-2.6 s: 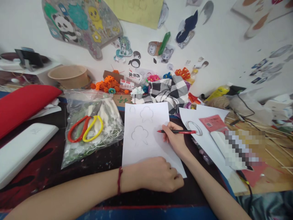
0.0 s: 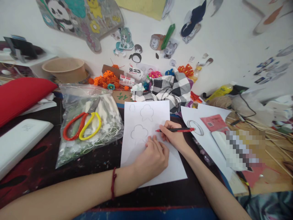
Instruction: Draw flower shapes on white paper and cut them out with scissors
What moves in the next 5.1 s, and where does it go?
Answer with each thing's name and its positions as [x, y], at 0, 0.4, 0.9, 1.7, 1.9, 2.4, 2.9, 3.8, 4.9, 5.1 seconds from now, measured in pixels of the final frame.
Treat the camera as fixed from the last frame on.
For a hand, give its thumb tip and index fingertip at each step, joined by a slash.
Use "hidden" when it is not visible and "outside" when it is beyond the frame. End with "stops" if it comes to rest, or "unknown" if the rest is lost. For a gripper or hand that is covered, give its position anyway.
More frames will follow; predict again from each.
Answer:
red and black mechanical pencil: [175, 130] [175, 130] [175, 130] [175, 130] [175, 129] [175, 130] [176, 129] [173, 123] [173, 124] [172, 125]

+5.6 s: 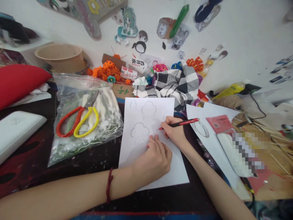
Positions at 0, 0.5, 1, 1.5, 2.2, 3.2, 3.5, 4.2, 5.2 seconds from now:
red and black mechanical pencil: [179, 124] [179, 124] [178, 124] [179, 124] [179, 124] [189, 127] [184, 142] stops
left hand: [164, 155]/[162, 143] [163, 155]/[163, 143] [163, 155]/[162, 143] [163, 154]/[163, 143] [165, 156]/[164, 145] [164, 155]/[164, 148] stops
right hand: [162, 124]/[168, 130] [162, 124]/[167, 129] [160, 124]/[167, 130] [161, 124]/[167, 129] [162, 124]/[168, 129] [170, 119]/[173, 124] [166, 128]/[171, 137] stops

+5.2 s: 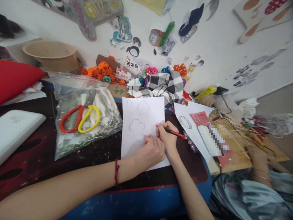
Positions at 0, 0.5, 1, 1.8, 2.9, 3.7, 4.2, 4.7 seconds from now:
red and black mechanical pencil: [172, 132] [175, 128] [175, 123] stops
right hand: [159, 123]/[162, 130] [162, 119]/[163, 123] [161, 120]/[165, 126] stops

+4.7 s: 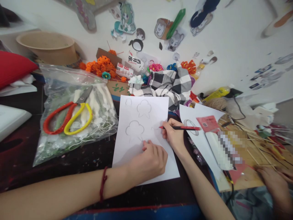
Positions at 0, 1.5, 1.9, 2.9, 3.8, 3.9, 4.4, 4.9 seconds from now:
red and black mechanical pencil: [180, 128] [181, 127] [177, 133] [179, 126] [180, 128] [180, 128] [182, 128] [173, 132]
right hand: [163, 122]/[167, 130] [165, 125]/[170, 131] [160, 122]/[164, 132] [162, 123]/[166, 131] [164, 122]/[167, 130] [164, 123]/[167, 130] [165, 125]/[170, 131] [156, 124]/[160, 133]

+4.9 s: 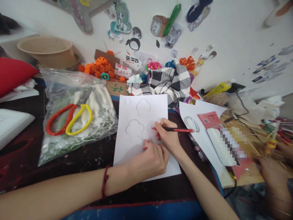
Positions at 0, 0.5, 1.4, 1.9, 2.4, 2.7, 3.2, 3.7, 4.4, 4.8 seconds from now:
red and black mechanical pencil: [173, 130] [172, 130] [173, 129] [173, 130] [172, 130] [172, 130] [184, 132] [175, 134] stops
left hand: [159, 151]/[159, 145] [160, 151]/[159, 145] [160, 150]/[159, 144] [160, 151]/[159, 144] [160, 151]/[159, 145] [159, 150]/[159, 145] [158, 151]/[160, 145] [152, 153]/[155, 153] [156, 156]/[155, 153] [156, 156]/[156, 153]
right hand: [155, 123]/[159, 131] [154, 125]/[159, 134] [154, 127]/[158, 134] [154, 127]/[159, 135] [154, 127]/[158, 135] [154, 126]/[158, 134] [165, 123]/[169, 133] [157, 125]/[162, 134] [156, 129]/[162, 137] [157, 130]/[162, 137]

